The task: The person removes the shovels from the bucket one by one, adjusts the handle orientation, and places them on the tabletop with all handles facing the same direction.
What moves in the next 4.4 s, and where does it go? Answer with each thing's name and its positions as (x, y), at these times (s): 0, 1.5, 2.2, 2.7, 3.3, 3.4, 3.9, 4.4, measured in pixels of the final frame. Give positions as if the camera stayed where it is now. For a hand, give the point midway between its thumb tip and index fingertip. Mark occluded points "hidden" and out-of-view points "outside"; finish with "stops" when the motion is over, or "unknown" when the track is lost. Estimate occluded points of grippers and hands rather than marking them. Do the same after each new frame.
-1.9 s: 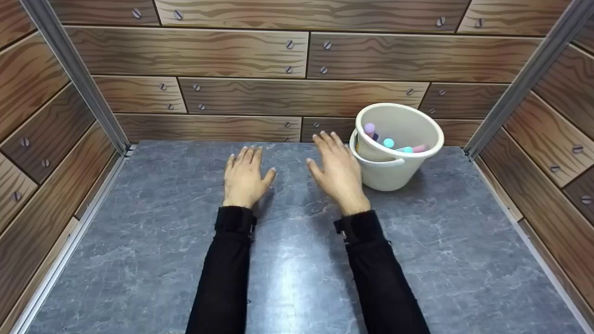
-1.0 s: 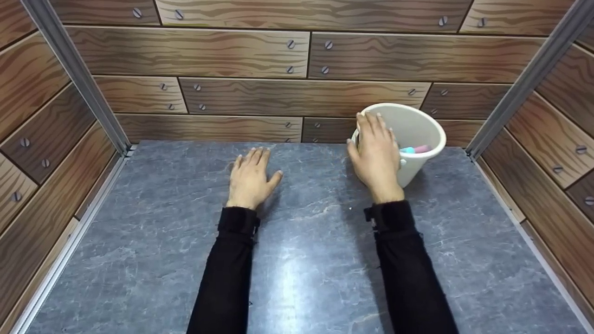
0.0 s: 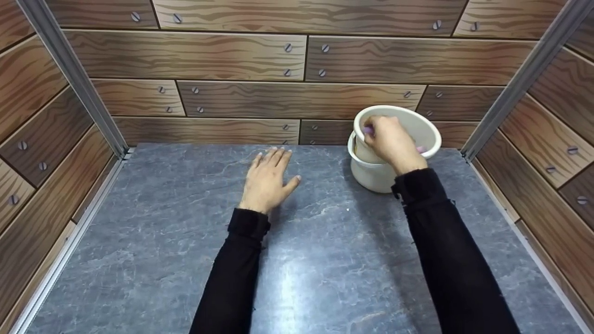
purple toy shovel with pink handle: (369, 132) (384, 120) (379, 111) (366, 109) (344, 122) (340, 124) (323, 140) (317, 156)
right hand: (373, 139) (394, 121) (393, 115) (379, 116) (361, 131) (359, 134) (346, 150) (339, 169)

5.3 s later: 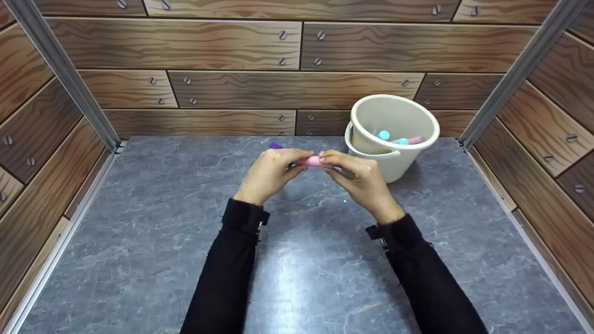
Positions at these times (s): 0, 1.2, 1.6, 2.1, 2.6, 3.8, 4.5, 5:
purple toy shovel with pink handle: (307, 161) (291, 155) (270, 149) (249, 151) (228, 149) (216, 147) (218, 149) (217, 154)
left hand: (318, 167) (293, 163) (274, 158) (254, 157) (236, 156) (218, 135) (222, 152) (220, 174)
right hand: (330, 172) (322, 176) (315, 182) (307, 190) unknown

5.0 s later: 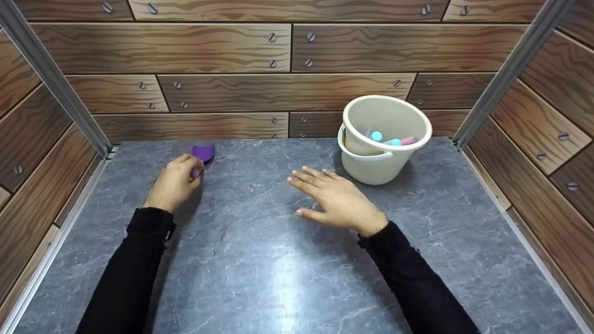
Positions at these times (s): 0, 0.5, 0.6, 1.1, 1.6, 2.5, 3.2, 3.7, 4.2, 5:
purple toy shovel with pink handle: (201, 161) (200, 166) (199, 166) (200, 167) (191, 168) stops
left hand: (212, 178) (213, 190) (213, 190) (215, 191) (232, 169) (266, 163) (287, 164) (295, 169) (306, 176) (322, 189)

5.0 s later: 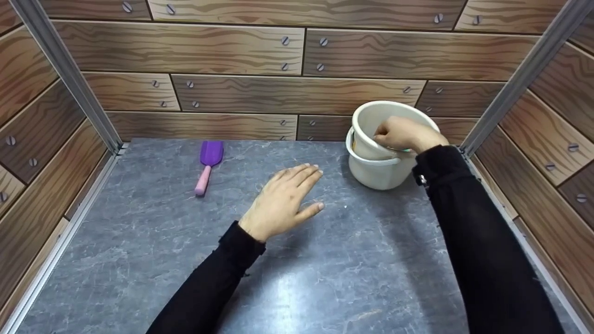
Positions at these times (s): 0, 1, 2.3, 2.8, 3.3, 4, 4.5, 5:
light blue toy shovel: hidden hidden (386, 125) (389, 117) (388, 107) (369, 107) (353, 115) (339, 126)
right hand: (383, 149) (387, 144) (399, 118) (403, 111) (401, 103) (390, 110) (373, 122) (361, 137)

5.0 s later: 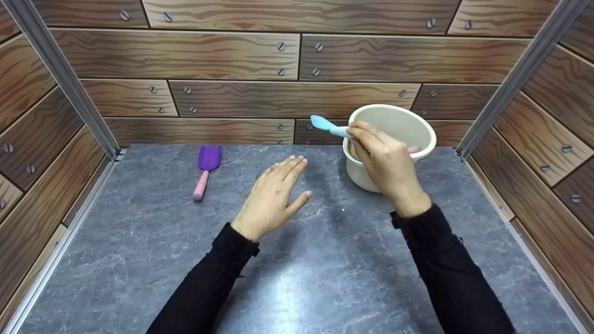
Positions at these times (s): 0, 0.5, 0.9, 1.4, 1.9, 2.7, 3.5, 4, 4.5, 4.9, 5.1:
light blue toy shovel: (335, 130) (324, 144) (313, 156) (308, 170) (306, 181) (304, 186) (280, 166) (261, 156) (245, 156) (240, 161) (238, 162)
left hand: (317, 180) (313, 177) (313, 176) (313, 180) (313, 188) (312, 192) (289, 172) (271, 163) (256, 164) (251, 169) (248, 169)
right hand: (357, 140) (348, 154) (340, 166) (334, 179) (329, 187) (325, 192) (320, 196) (316, 200) stops

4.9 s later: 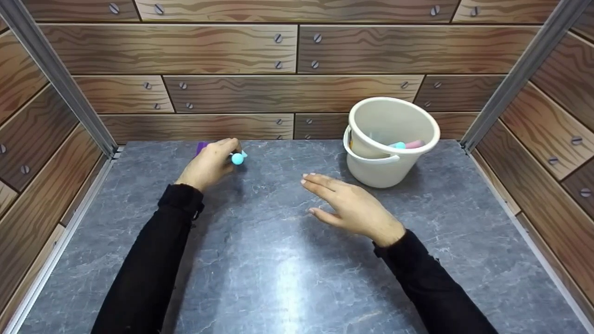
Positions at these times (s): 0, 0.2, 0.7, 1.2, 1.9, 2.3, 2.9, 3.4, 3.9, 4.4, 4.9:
left hand: (249, 166) (247, 166) (244, 165) (243, 166) (238, 166) (245, 175) (249, 189) (251, 187) (258, 168) (270, 164) (282, 166)
right hand: (315, 200) (314, 201) (314, 201) (314, 202) (314, 202) (314, 202) (314, 203) (315, 202) (318, 198) (327, 190) (336, 181)

